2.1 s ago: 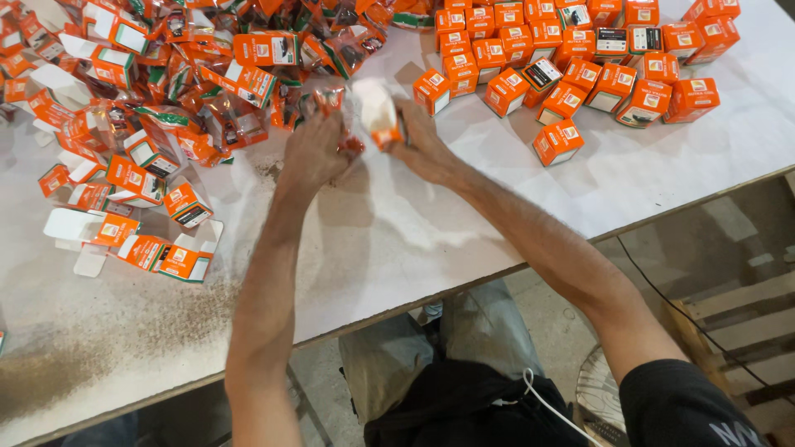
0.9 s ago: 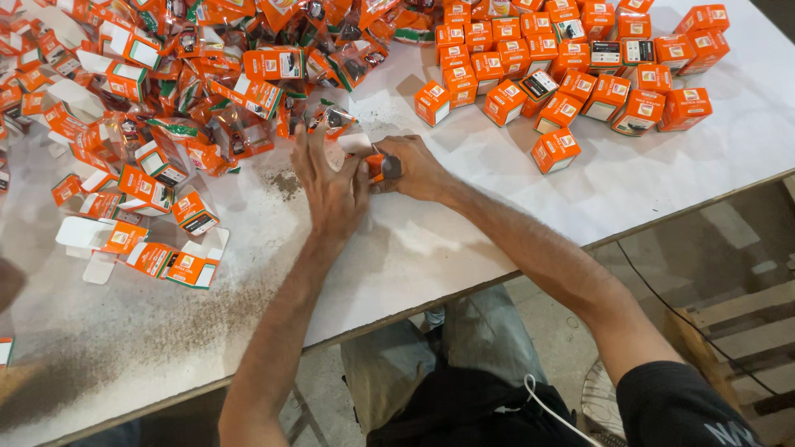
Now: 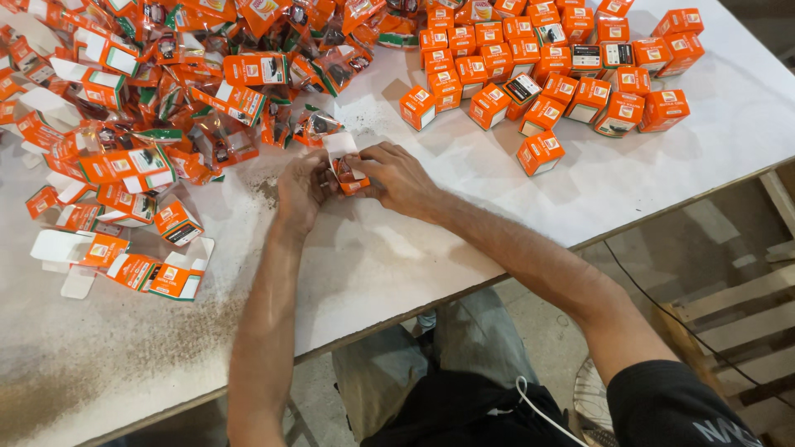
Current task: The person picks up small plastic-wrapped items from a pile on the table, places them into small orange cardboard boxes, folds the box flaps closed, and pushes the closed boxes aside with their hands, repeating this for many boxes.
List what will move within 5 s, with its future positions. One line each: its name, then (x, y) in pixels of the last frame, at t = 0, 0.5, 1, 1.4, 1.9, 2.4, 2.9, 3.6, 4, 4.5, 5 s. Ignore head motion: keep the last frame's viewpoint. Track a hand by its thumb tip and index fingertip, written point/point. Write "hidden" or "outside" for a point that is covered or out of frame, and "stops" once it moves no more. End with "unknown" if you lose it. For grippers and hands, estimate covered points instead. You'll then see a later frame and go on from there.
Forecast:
small orange cardboard box: (349, 175) (357, 179) (360, 176) (360, 161) (412, 68) stops
small orange cardboard box: (178, 223) (178, 223) (178, 223) (178, 223) (178, 223) (285, 179) (372, 143) (367, 153) (378, 164) (363, 171) (354, 174)
plastic-wrapped item in orange packet: (317, 127) (317, 127) (317, 127) (317, 127) (317, 127) (317, 127) (330, 118) (315, 146) (363, 165) (358, 166) hidden
left hand: (318, 160)/(337, 156) (341, 168)/(349, 150) (355, 187)/(354, 176) (344, 195)/(343, 182) (215, 157)/(131, 148) (257, 185)/(213, 167) (346, 128)/(334, 95) (334, 145)/(316, 134) (368, 173)/(359, 156) (360, 153)/(347, 140) (328, 156)/(344, 157)
right hand: (358, 197)/(348, 160) (357, 197)/(364, 172) (359, 199)/(370, 162) (361, 181)/(354, 140) (403, 116)/(412, 58) (366, 167)/(364, 147) (372, 168)/(364, 130) (373, 176)/(368, 147) (372, 189)/(365, 155) (368, 192)/(362, 154) (369, 189)/(352, 156)

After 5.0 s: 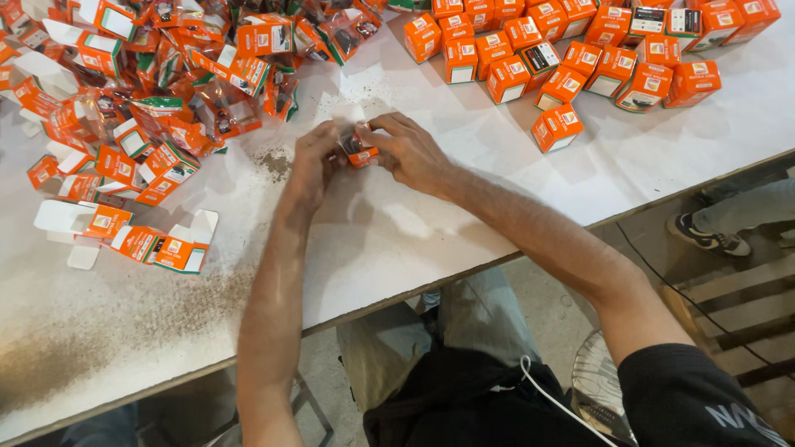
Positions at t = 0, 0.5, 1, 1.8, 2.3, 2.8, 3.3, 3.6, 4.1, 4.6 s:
small orange cardboard box: (359, 148) (361, 147) (363, 143) (363, 144) (427, 41) stops
small orange cardboard box: (244, 71) (244, 71) (244, 71) (244, 71) (228, 25) (372, 108) (371, 132) (376, 135) (371, 136) (358, 140)
small orange cardboard box: (265, 38) (265, 38) (265, 38) (265, 38) (265, 38) (272, 29) (252, 122) (239, 144) stops
plastic-wrapped item in orange packet: (281, 96) (281, 96) (281, 96) (281, 96) (281, 96) (282, 84) (319, 120) (369, 127) (365, 135) hidden
left hand: (333, 128)/(350, 130) (349, 127)/(352, 127) (361, 159)/(358, 131) (365, 166)/(365, 151) (228, 20)/outside (305, 82)/(267, 44) (341, 126)/(312, 97) (373, 140)/(363, 111) (360, 124)/(343, 109) (340, 133)/(356, 127)
right hand: (374, 163)/(358, 128) (375, 160)/(360, 128) (363, 165)/(379, 130) (366, 171)/(351, 115) (374, 119)/(373, 66) (368, 137)/(376, 69) (377, 156)/(377, 115) (371, 161)/(369, 126) (374, 160)/(368, 119) (371, 160)/(360, 127)

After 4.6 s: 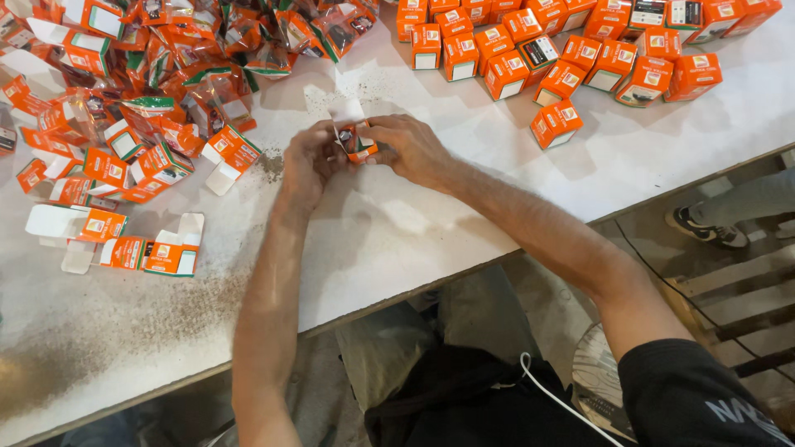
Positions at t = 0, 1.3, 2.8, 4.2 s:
small orange cardboard box: (356, 142) (361, 139) (434, 62) (434, 62)
small orange cardboard box: (232, 150) (232, 150) (346, 112) (349, 143)
plastic-wrapped item in orange packet: (220, 98) (220, 98) (222, 73) (344, 133)
left hand: (339, 136)/(354, 128) (363, 163)/(362, 151) (250, 73)/(199, 48) (350, 131)/(351, 124)
right hand: (371, 163)/(358, 129) (361, 166)/(356, 116) (352, 128)/(355, 85) (361, 164)/(353, 112)

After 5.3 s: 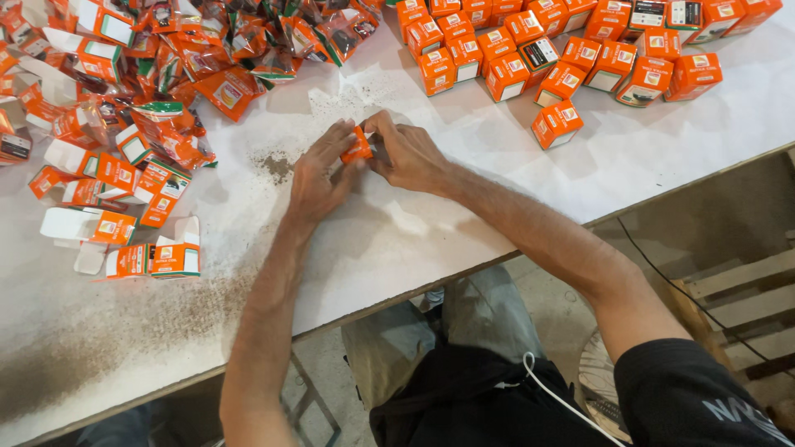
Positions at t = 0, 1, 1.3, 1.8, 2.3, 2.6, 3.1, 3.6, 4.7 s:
small orange cardboard box: (359, 145) (415, 69) (417, 62) stops
small orange cardboard box: (161, 195) (177, 155) (181, 145) (359, 134) (358, 143) (369, 143) (371, 141) (354, 149) (364, 148)
plastic-wrapped item in orange packet: (186, 149) (186, 149) (186, 149) (219, 110) (278, 125) (365, 129) (367, 132) hidden hidden
left hand: (356, 159)/(355, 135) (197, 163)/(139, 144) (195, 155)/(162, 136) (233, 124)/(198, 82) (288, 126)/(268, 117) (357, 140)/(349, 122) (352, 133)/(328, 110) (330, 142)/(342, 139) (360, 163)/(357, 160)
right hand: (369, 161)/(372, 128) (409, 88)/(415, 42) (362, 130)/(360, 79) (356, 157)/(354, 116) (362, 169)/(360, 134) (362, 168)/(361, 136) (364, 168)/(363, 130) (362, 169)/(355, 139) (360, 169)/(373, 129)

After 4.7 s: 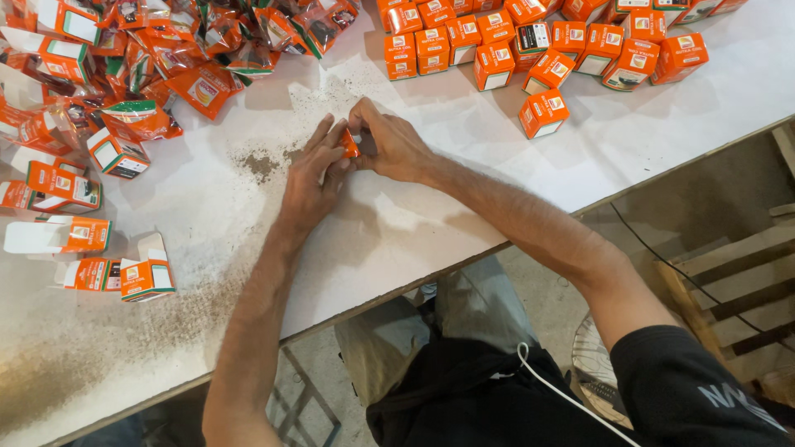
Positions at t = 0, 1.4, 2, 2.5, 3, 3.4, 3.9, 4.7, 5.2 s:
small orange cardboard box: (350, 144) (426, 36) stops
small orange cardboard box: (147, 279) (88, 237) (323, 137) (365, 154) (344, 99) (351, 123) (355, 134) (337, 149) (336, 144)
small orange cardboard box: (92, 274) (43, 229) hidden hidden hidden hidden hidden hidden hidden
small orange cardboard box: (63, 186) (63, 186) (160, 109) hidden hidden hidden hidden hidden hidden
small orange cardboard box: (118, 153) (118, 153) (213, 105) (217, 121) stops
plastic-wrapped item in orange packet: (140, 119) (140, 119) (185, 59) (275, 100) (285, 104) (304, 131) (334, 134) (333, 145) hidden
left hand: (346, 160)/(343, 157) outside (111, 45)/(129, 38) (249, 157)/(240, 139) (291, 143)/(274, 99) (303, 150)/(293, 120) (337, 149)/(328, 116) (338, 142)/(328, 128) (314, 142)/(326, 138)
right hand: (347, 166)/(358, 124) (337, 108)/(332, 50) (324, 101)/(313, 57) (393, 185)/(342, 143) (345, 131)/(349, 78) (362, 150)/(349, 112) (353, 163)/(341, 125) (348, 174)/(338, 122) (352, 165)/(335, 135)

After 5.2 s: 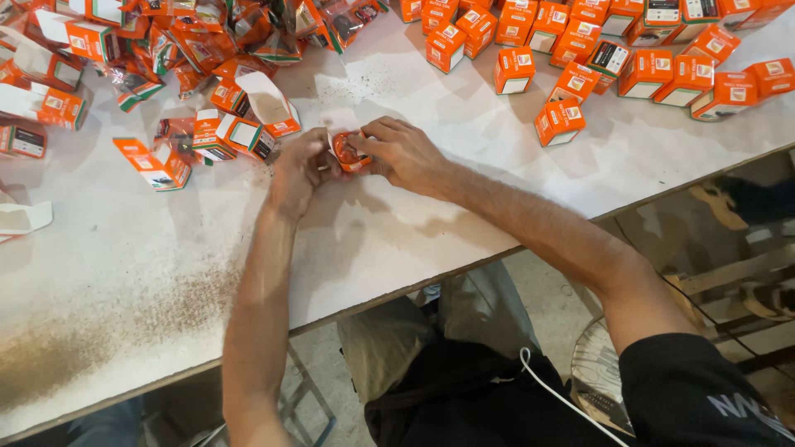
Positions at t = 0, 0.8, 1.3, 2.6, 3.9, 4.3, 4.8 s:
small orange cardboard box: (352, 150) (353, 151) (354, 149) (408, 56) stops
small orange cardboard box: (273, 109) (273, 109) (273, 109) (351, 72) (355, 114) (353, 118) (343, 114)
plastic-wrapped item in orange packet: hidden (278, 46) (278, 46) (275, 29) (348, 122) (348, 130) (344, 131)
left hand: (330, 146)/(342, 143) (346, 164)/(344, 152) (356, 170)/(351, 159) (289, 50)/(262, 2) (356, 142)/(344, 120) (345, 134)/(331, 113) (327, 132)/(336, 125)
right hand: (366, 171)/(351, 141) (360, 171)/(367, 136) (352, 173)/(346, 123) (358, 129)/(360, 83) (357, 163)/(355, 125) (358, 165)/(350, 118) (359, 164)/(353, 132)

